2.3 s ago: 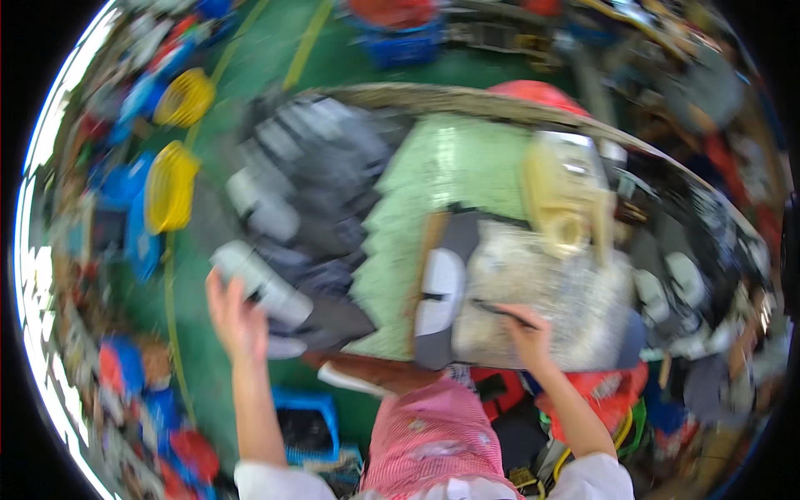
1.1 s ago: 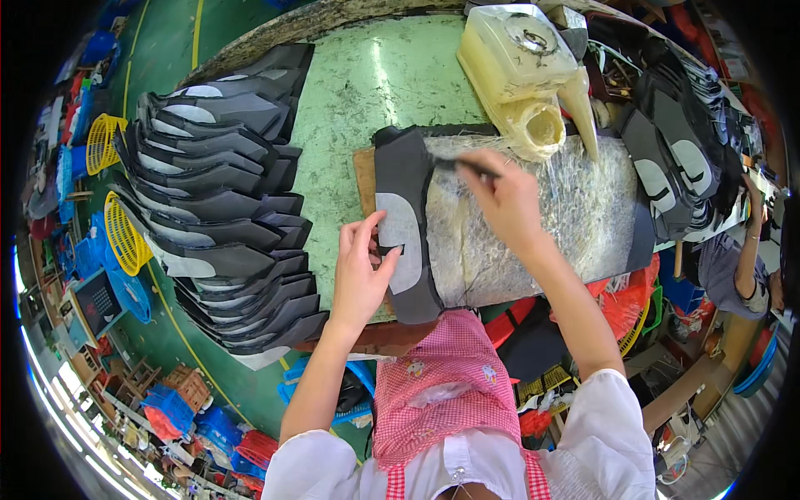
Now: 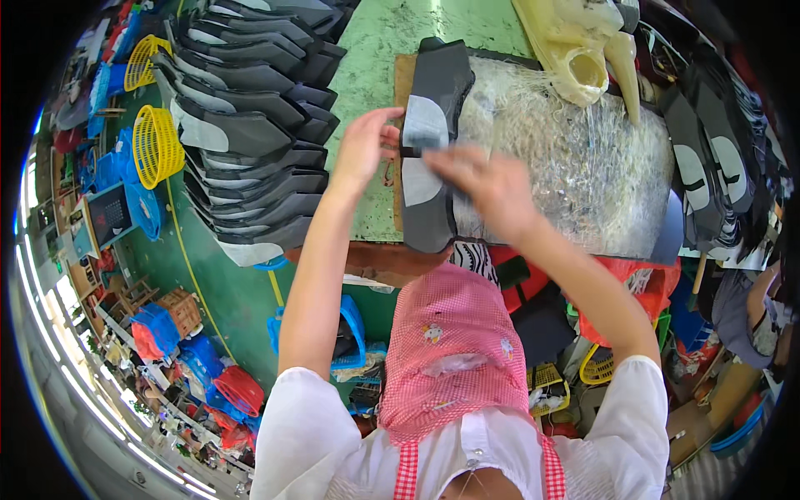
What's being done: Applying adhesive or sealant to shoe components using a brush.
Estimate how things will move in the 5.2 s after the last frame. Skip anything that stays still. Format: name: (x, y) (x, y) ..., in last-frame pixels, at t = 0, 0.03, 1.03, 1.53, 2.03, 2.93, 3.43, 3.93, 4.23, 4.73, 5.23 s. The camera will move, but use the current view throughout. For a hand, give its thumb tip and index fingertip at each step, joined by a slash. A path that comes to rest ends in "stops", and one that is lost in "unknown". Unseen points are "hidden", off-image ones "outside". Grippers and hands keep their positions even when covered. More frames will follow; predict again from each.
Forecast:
black glue brush: (452, 179) (449, 203) (627, 192) (613, 184) stops
stack of black and grey shoe pieces: (691, 172) (691, 172) (691, 172) (693, 161) (705, 158) (640, 202) (398, 195) (449, 138) (448, 138) (446, 121) (460, 127)
black shoe piece with grey patch: (432, 147) (432, 147) (205, 170) (211, 143) stops
black shoe piece with grey patch: hidden hidden hidden hidden hidden hidden hidden hidden (449, 128) (440, 118) (353, 154)
left hand: (387, 109)/(400, 110) (386, 108)/(397, 110) (162, 168)/(157, 169) (158, 131)/(144, 121) (447, 154)/(453, 158) (553, 244)/(561, 210) (366, 151)/(363, 104) (388, 80)/(397, 97) (414, 95)/(401, 81) (428, 140)/(414, 102) (335, 186)/(331, 143)
right hand: (471, 175)/(445, 156) (464, 204)/(433, 186) (625, 202)/(631, 222) (696, 194)/(716, 183) (694, 195)/(713, 184) (651, 306)/(682, 234) (439, 336)/(458, 254) (543, 209)/(556, 194) (459, 202)/(476, 173) (475, 151)/(476, 127) (414, 300)/(412, 266)

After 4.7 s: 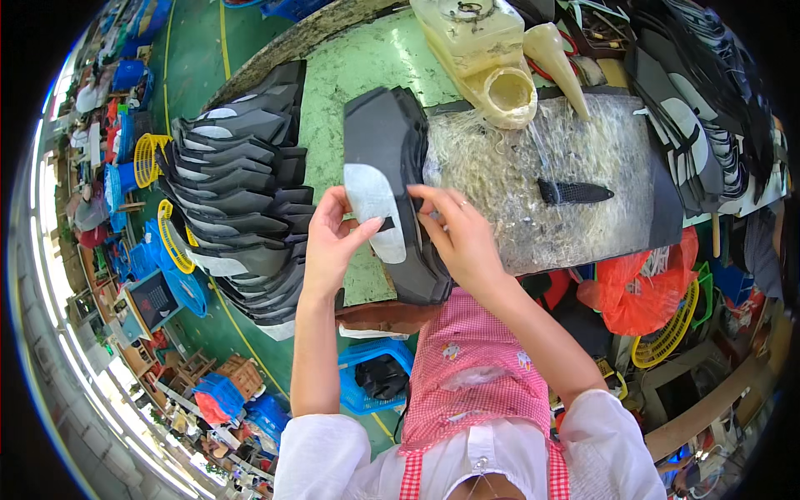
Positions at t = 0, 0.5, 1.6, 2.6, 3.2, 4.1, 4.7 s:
black glue brush: (575, 192) (575, 192) (579, 193) (674, 93) (451, 142) (457, 287) (463, 202)
black shoe piece with grey patch: (385, 203) (321, 262) (393, 207) (386, 203) (393, 208) (393, 208) (402, 198)
left hand: (383, 222)/(365, 189) (316, 288)/(309, 250) (371, 191)/(357, 181) (362, 195)/(362, 191) (368, 193)/(367, 186) (367, 187)/(364, 180) (384, 228)/(376, 191)
right hand: (424, 218)/(418, 197) (398, 355)/(393, 328) (598, 209)/(609, 192) (678, 99)/(678, 89) (458, 140)/(461, 137) (482, 285)/(456, 277) (486, 201)/(467, 184)

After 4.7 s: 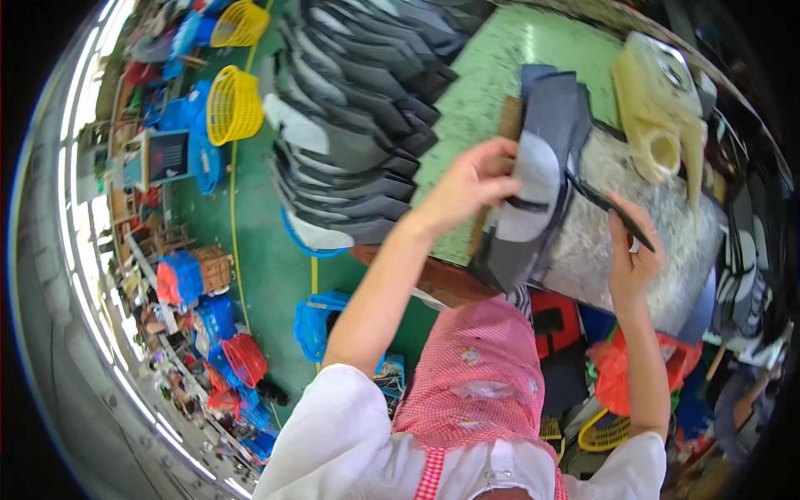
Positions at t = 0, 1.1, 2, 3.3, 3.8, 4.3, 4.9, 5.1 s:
black glue brush: (611, 210) (612, 156) (563, 280) (605, 213) (676, 169) (619, 150) (578, 266) (553, 265)
black shoe piece with grey patch: (540, 175) (311, 148) (311, 148) (311, 148) hidden hidden hidden hidden
black shoe piece with grey patch: hidden (536, 183) (536, 183) (296, 176) (307, 167) stops
left hand: (520, 189)/(524, 154) (532, 165)/(516, 142) (525, 154)/(507, 142) (261, 176)/(250, 165) (419, 139)/(415, 119) (521, 173)/(505, 153) (520, 164)/(505, 147) (513, 151)/(504, 152)
right hand: (613, 221)/(613, 198) (619, 158)/(617, 154) (567, 278)/(564, 263) (608, 222)/(604, 208) (673, 176)/(675, 171) (615, 152)/(620, 160) (577, 274)/(579, 256) (559, 262)/(560, 254)

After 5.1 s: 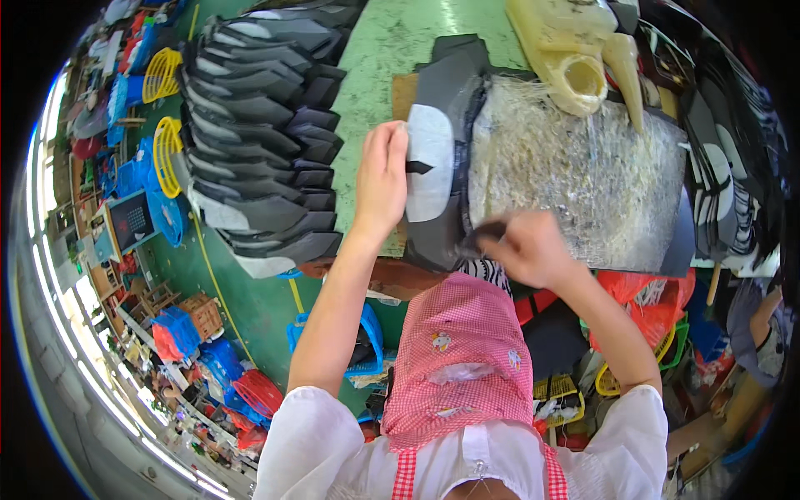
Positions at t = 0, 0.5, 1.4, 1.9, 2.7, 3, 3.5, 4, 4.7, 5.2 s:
black glue brush: (485, 235) (527, 175) (535, 164) (592, 105) (488, 233) (487, 243) (503, 183) (520, 173) (625, 94) (527, 84)
black shoe piece with grey patch: (438, 160) (428, 154) (227, 231) (227, 231) (227, 231) (227, 231) (227, 231) (227, 231) hidden hidden
black shoe piece with grey patch: hidden hidden (438, 151) (438, 151) (438, 151) (435, 150) (425, 148) (236, 282) (242, 247) (242, 247)
left hand: (405, 131)/(402, 133) (410, 162)/(414, 144) (202, 232)/(185, 225) (423, 135)/(409, 119) (430, 135)/(414, 119) (421, 121)/(412, 111) (403, 119)/(411, 118) (236, 305)/(212, 288) (357, 161)/(352, 137) (426, 153)/(411, 138)
right hand: (491, 230)/(489, 222) (532, 181)/(522, 160) (541, 168)/(537, 155) (589, 105)/(589, 103) (497, 237)/(478, 220) (491, 249)/(485, 236) (510, 195)/(495, 173) (529, 176)/(517, 162) (617, 95)/(617, 88) (518, 108)/(520, 109)

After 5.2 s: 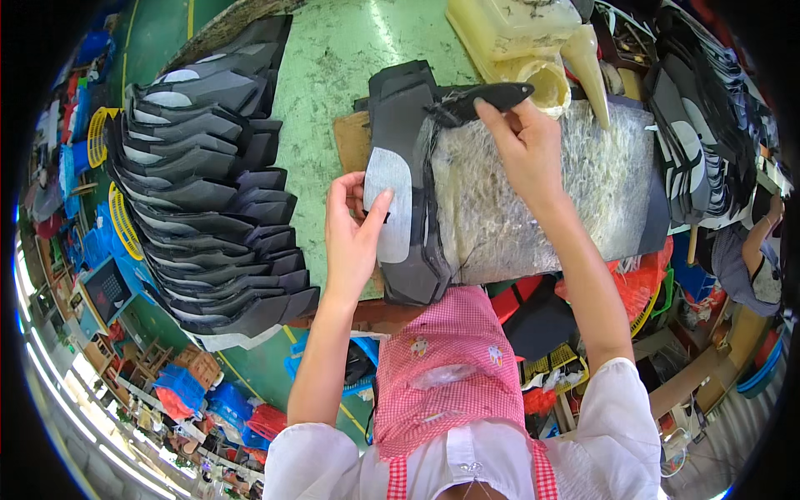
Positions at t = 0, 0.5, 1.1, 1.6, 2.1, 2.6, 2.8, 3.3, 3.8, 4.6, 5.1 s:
black glue brush: (482, 101) (464, 281) (425, 266) (488, 212) (505, 182) (479, 124) (465, 110) (474, 284) (463, 268) (555, 145) (485, 113)
black shoe piece with grey patch: (399, 197) (399, 197) (396, 191) (245, 381) (226, 336) (226, 336) (226, 336) (226, 336) (226, 336) hidden hidden
black shoe piece with grey patch: hidden hidden hidden (405, 197) (405, 197) (405, 197) (405, 197) (405, 197) (400, 192) (169, 109) (162, 112)
left hand: (386, 194)/(367, 178) (392, 180)/(367, 166) (361, 161)/(375, 163) (245, 402)/(223, 381) (203, 339)/(193, 332) (396, 199)/(372, 171) (390, 202)/(369, 176) (394, 193)/(370, 174) (379, 163)/(382, 171) (123, 127)/(84, 130) (385, 195)/(371, 168)
right hand: (476, 130)/(477, 129) (474, 278)/(451, 264) (452, 258)/(420, 255) (496, 212)/(483, 204) (518, 190)/(513, 181) (472, 148)/(476, 142) (459, 122)/(481, 125) (490, 281)/(469, 275) (476, 260)/(448, 252) (550, 154)/(552, 148) (481, 122)/(477, 105)

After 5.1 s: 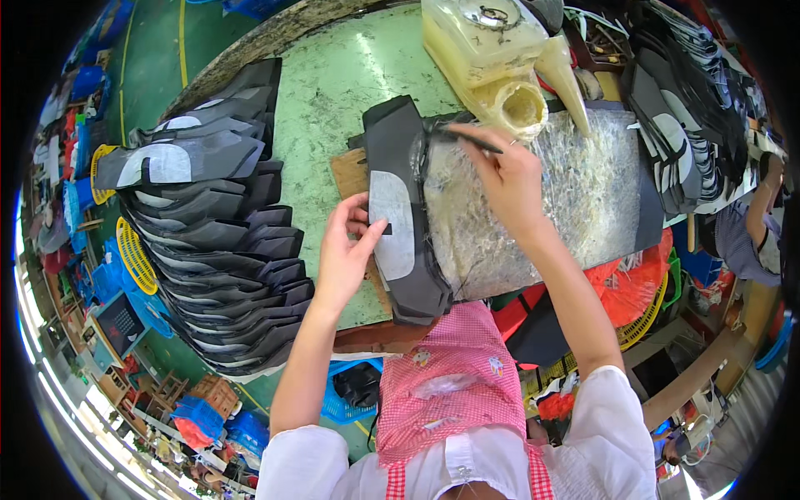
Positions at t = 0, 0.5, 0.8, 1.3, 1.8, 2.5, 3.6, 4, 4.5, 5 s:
black glue brush: (469, 139) (461, 255) (440, 213) (469, 237) (507, 183) (459, 138) (479, 234) (523, 183) (474, 146) (458, 310)
black shoe piece with grey patch: (400, 219) (400, 219) (400, 219) (363, 235) (140, 199) (160, 183) stops
black shoe piece with grey patch: hidden hidden hidden (394, 229) (394, 229) (394, 229) (347, 264) (140, 230) (170, 222) (170, 222)
left hand: (385, 224)/(369, 200) (389, 215)/(367, 192) (373, 198)/(366, 185) (325, 240)/(339, 213) (104, 221)/(82, 222) (393, 232)/(373, 203) (313, 273)/(334, 239) (105, 254)/(98, 248) (391, 244)/(373, 208) (389, 236)/(372, 205)
right hand: (467, 148)/(461, 132) (462, 264)/(450, 251) (454, 219)/(448, 207) (479, 238)/(461, 230) (511, 193)/(511, 181) (458, 154)/(454, 144) (493, 234)/(480, 225) (531, 192)/(533, 186) (466, 164)/(470, 152) (476, 300)/(451, 294)

